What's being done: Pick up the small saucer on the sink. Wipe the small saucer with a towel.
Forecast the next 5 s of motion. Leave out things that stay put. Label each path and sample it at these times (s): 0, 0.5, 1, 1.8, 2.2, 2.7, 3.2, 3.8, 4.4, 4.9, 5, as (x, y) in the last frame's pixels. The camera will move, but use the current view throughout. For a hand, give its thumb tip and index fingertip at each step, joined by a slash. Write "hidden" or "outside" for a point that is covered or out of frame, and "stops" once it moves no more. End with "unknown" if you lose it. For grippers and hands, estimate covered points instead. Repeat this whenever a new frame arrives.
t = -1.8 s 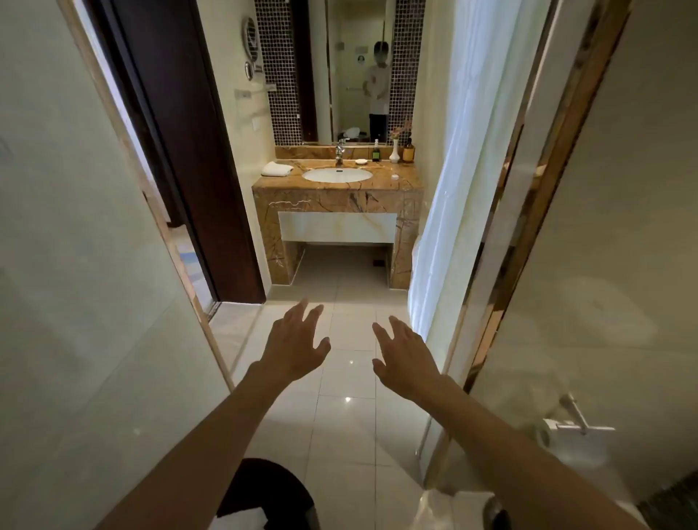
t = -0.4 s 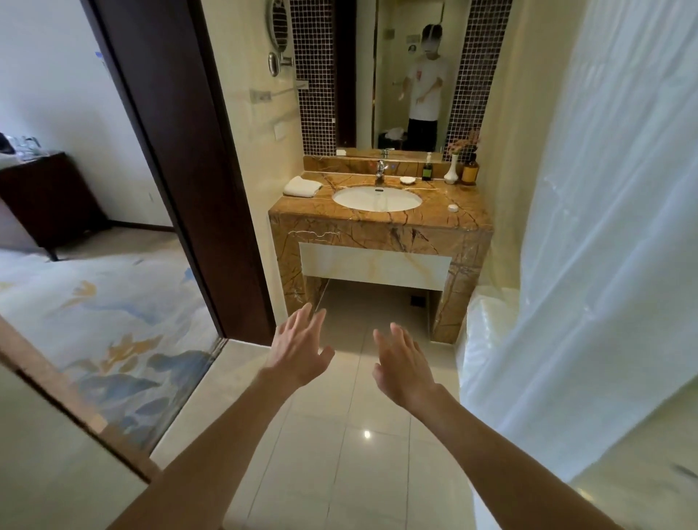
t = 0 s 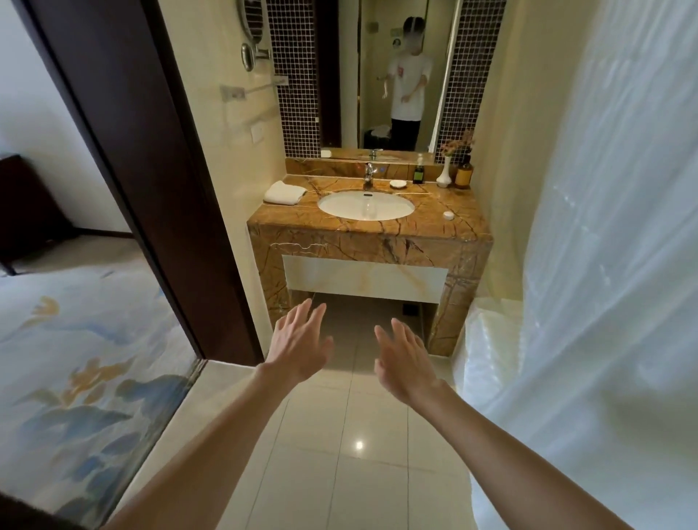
left hand: (331, 333)/(322, 299) (355, 254)/(348, 234) (375, 222)/(371, 205) (393, 186)/(390, 177) (400, 176)/(396, 168) (392, 175)/(389, 174) (391, 181)/(394, 181) (395, 190)/(397, 193) (396, 191)/(398, 192) (391, 195)/(394, 193) (390, 196)/(392, 194)
right hand: (377, 357)/(378, 323) (385, 267)/(388, 243) (398, 232)/(400, 215) (410, 193)/(409, 184) (414, 182)/(415, 172) (408, 182)/(408, 175) (408, 178)/(406, 176) (404, 179)/(403, 184) (405, 181)/(403, 185) (396, 186)/(394, 187) (393, 187)/(392, 187)

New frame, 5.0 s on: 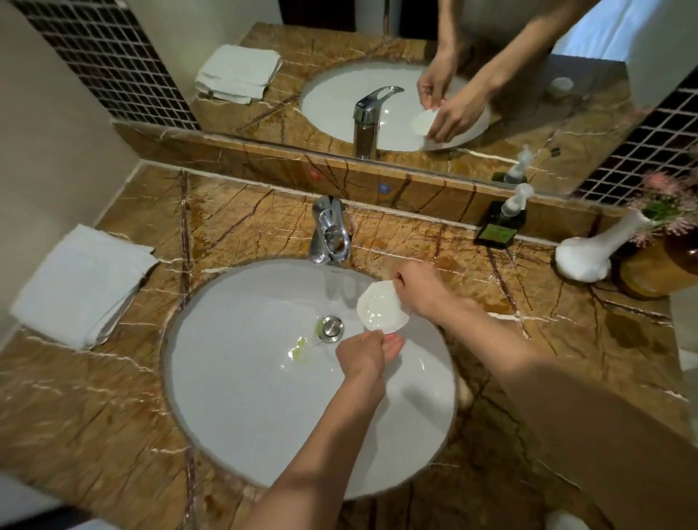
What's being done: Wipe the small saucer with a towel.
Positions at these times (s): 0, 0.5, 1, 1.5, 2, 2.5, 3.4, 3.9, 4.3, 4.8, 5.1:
small white saucer: (383, 307) (359, 326) (337, 337) (230, 339) (149, 320) (148, 279) (110, 288) (105, 286) hidden hidden hidden
white folded towel: (82, 286) (82, 286) (82, 286) (82, 286) (82, 286) (82, 286) (66, 277) (73, 279) (66, 276) (53, 282) (65, 282)
left hand: (382, 339)/(389, 338) (365, 354)/(370, 356) (324, 373)/(325, 373) (201, 352)/(206, 355) (130, 342)/(134, 341) (106, 291)/(109, 289) (85, 265)/(94, 259) (92, 282)/(107, 278) (107, 301)/(105, 293) (65, 309)/(81, 310) (79, 322)/(85, 312)
right hand: (405, 281)/(398, 293) (371, 294)/(373, 306) (370, 315)/(365, 324) (268, 333)/(261, 340) (165, 332)/(175, 324) (170, 291)/(161, 294) (134, 290)/(121, 296) (114, 292)/(101, 304) (110, 278)/(109, 287) (119, 273)/(115, 283) (122, 266)/(121, 284)

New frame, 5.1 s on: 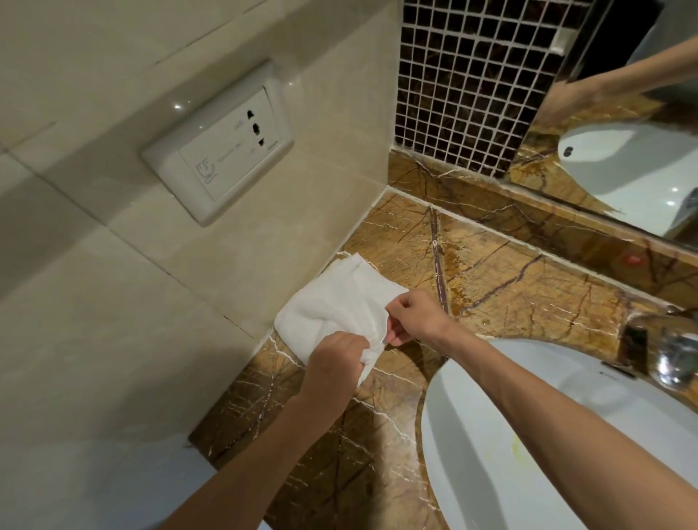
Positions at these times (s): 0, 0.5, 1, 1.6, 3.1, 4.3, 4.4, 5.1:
small white saucer: hidden hidden (367, 327) (411, 285) (319, 316) hidden hidden (337, 311)
white folded towel: (338, 309) (342, 308) (339, 304) (336, 312) (344, 318) (354, 305) (354, 305) (358, 314)
left hand: (352, 360)/(361, 352) (351, 371)/(360, 350) (363, 365)/(355, 309) (365, 311)/(349, 287) (310, 321)/(300, 308) (302, 315)/(316, 317) (304, 318)/(316, 318) (323, 315)/(329, 311)
right hand: (390, 306)/(388, 327) (383, 326)/(386, 332) (389, 319)/(386, 328) (440, 285)/(432, 291) (359, 310)/(360, 299) (327, 333)/(305, 329) (337, 340)/(314, 335) (375, 319)/(367, 307)

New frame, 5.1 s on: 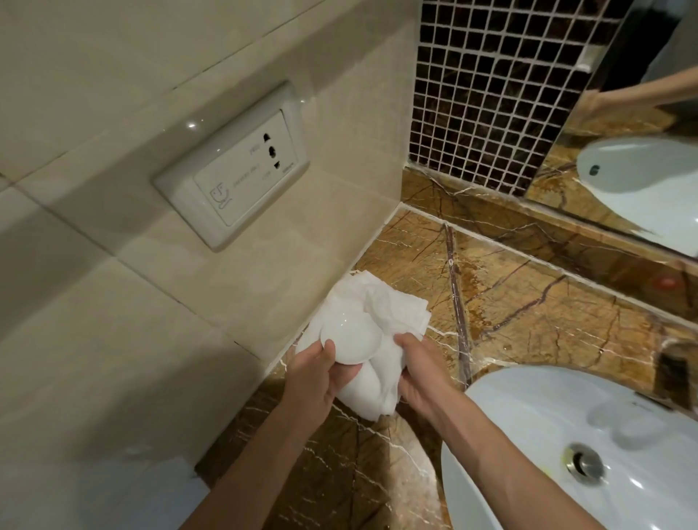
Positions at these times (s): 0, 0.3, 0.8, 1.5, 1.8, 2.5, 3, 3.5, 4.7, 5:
small white saucer: (350, 335) (348, 332) (337, 332) (321, 332) (322, 329) (324, 325) (325, 322) (331, 320) (355, 339) (366, 342)
white folded towel: (373, 339) (372, 339) (369, 333) (375, 330) (378, 325) (376, 328) (378, 328) (373, 333) (368, 328) (368, 328)
left hand: (336, 339)/(342, 335) (363, 382)/(355, 343) (328, 324)/(330, 336) (304, 338)/(320, 341) (315, 332)/(321, 331) (326, 331)/(318, 350) (320, 323)/(323, 339) (327, 323)/(327, 338) (347, 370)/(343, 350) (336, 355)/(331, 343)
right hand: (390, 344)/(382, 331) (392, 341)/(384, 334) (368, 319)/(349, 315) (356, 338)/(344, 315) (351, 352)/(335, 331) (347, 314)/(332, 299) (355, 345)/(340, 322) (370, 330)/(348, 319) (379, 313)/(379, 325) (390, 327)/(389, 327)

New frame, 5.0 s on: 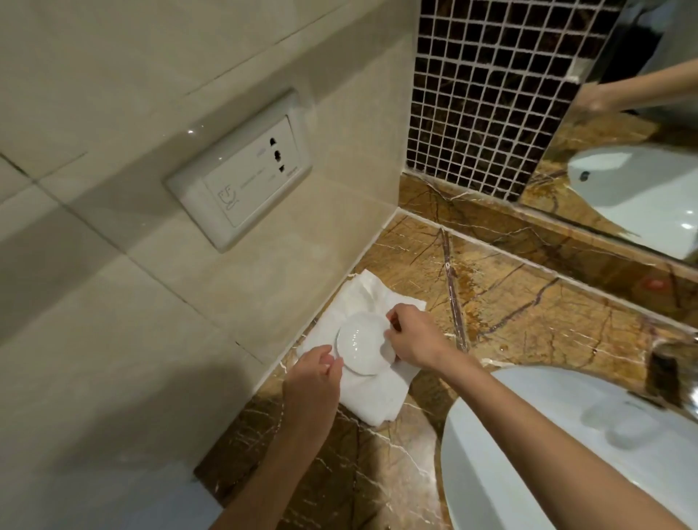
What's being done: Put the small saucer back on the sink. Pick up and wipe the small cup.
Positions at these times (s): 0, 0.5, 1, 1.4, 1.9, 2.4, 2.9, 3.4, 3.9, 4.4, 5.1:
small white saucer: (365, 343) (407, 344) (573, 411) outside outside outside outside outside outside outside outside
left hand: (336, 356)/(331, 344) (378, 337)/(385, 337) (546, 373)/(558, 374) outside outside outside outside outside outside outside outside
right hand: (390, 328)/(388, 329) (427, 357)/(435, 350) (603, 431)/(597, 432) outside outside outside outside outside outside outside outside

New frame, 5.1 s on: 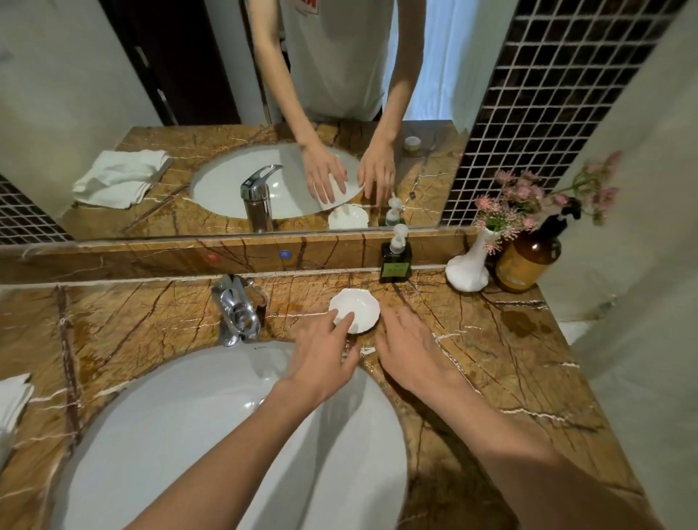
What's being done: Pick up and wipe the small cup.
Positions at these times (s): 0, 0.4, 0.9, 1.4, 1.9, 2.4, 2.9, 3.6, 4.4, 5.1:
small round white soap: outside outside outside outside outside outside outside (413, 385) (347, 311) (369, 307)
small round white soap: hidden hidden hidden hidden hidden outside outside (367, 391) (335, 327) (356, 312)
left hand: (357, 343)/(349, 313) (393, 411)/(388, 366) outside/(490, 484) outside/(518, 527) outside outside/(551, 517) outside/(533, 499) (372, 408)/(363, 377) (339, 340)/(328, 308) (361, 320)/(347, 295)
right hand: (379, 331)/(380, 301) (419, 400)/(429, 353) outside/(529, 474) outside/(558, 527) outside/(529, 512) outside/(598, 518) outside/(591, 524) (407, 395)/(408, 360) (348, 320)/(347, 300) (380, 312)/(362, 298)

